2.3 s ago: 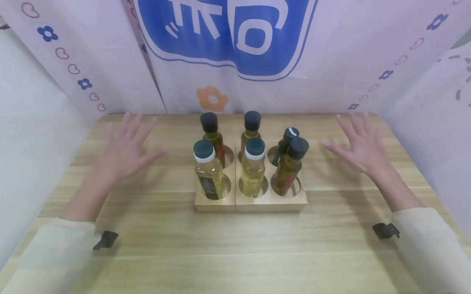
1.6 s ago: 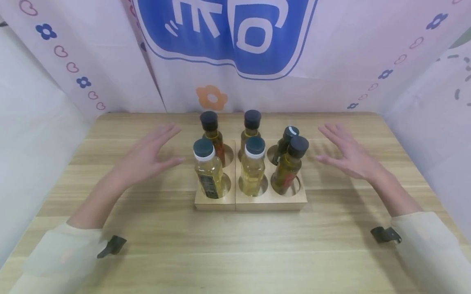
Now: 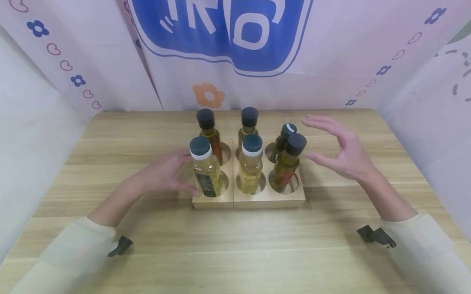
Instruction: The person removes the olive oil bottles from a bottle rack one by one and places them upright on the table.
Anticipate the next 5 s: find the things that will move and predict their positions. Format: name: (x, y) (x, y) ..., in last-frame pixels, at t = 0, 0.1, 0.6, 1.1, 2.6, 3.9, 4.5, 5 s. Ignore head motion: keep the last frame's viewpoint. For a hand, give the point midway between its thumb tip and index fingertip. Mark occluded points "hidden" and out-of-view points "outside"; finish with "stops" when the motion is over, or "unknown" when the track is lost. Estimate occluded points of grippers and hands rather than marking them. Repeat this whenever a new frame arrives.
olive oil bottle with black cap and red label: (287, 163) (287, 163) (287, 163) (287, 163) (285, 164) (303, 155) (316, 149) (324, 142)
right hand: (299, 138) (299, 139) (290, 146) (289, 147) (287, 147) (312, 126) (329, 118) (338, 111)

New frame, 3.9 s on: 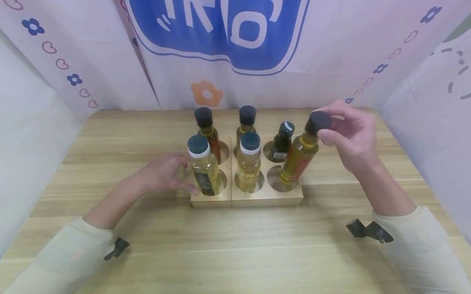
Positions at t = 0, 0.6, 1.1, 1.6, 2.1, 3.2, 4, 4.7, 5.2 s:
olive oil bottle with black cap and red label: (301, 154) (314, 147) (321, 140) (324, 134) (326, 130) (327, 123) (326, 120) stops
right hand: (309, 124) (327, 116) (335, 109) (337, 105) (337, 102) (334, 97) (331, 94) (331, 91) (330, 90)

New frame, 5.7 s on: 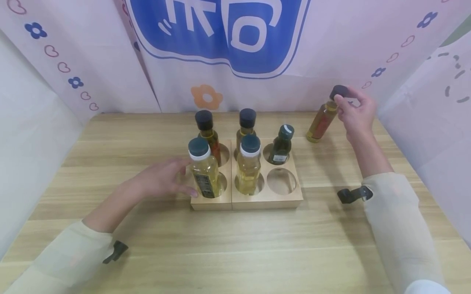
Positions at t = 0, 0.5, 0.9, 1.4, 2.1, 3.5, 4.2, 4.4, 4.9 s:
right hand: (330, 91) (328, 92) (334, 89) (337, 83) (312, 102) (278, 132) stops

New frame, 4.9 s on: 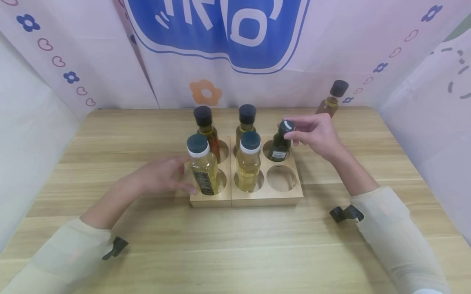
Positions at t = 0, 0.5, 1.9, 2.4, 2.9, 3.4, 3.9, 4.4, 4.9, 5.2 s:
small dark green olive oil bottle: (281, 142) (281, 142) (285, 140) (284, 136) (287, 129) (295, 113) (296, 105) (294, 107) (292, 113) (290, 114)
right hand: (277, 128) (277, 128) (282, 122) (284, 118) (288, 110) (296, 91) (297, 84) (292, 87) (289, 94) (288, 94)

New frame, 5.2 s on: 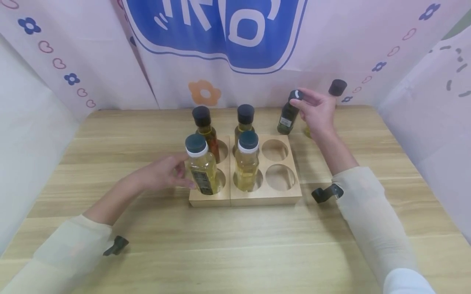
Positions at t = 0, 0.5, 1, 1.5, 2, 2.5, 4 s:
right hand: (286, 94) (286, 96) (287, 96) (288, 96) (288, 97) (291, 95) (267, 122)

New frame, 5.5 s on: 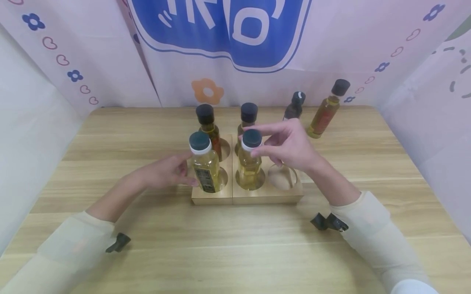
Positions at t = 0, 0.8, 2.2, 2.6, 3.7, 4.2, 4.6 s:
clear oil bottle with green cap and white collar: (250, 161) (252, 161) (256, 156) (262, 149) (285, 135) (288, 129) (290, 123)
right hand: (243, 142) (243, 144) (253, 131) (263, 122) (286, 103) (290, 97) (292, 91)

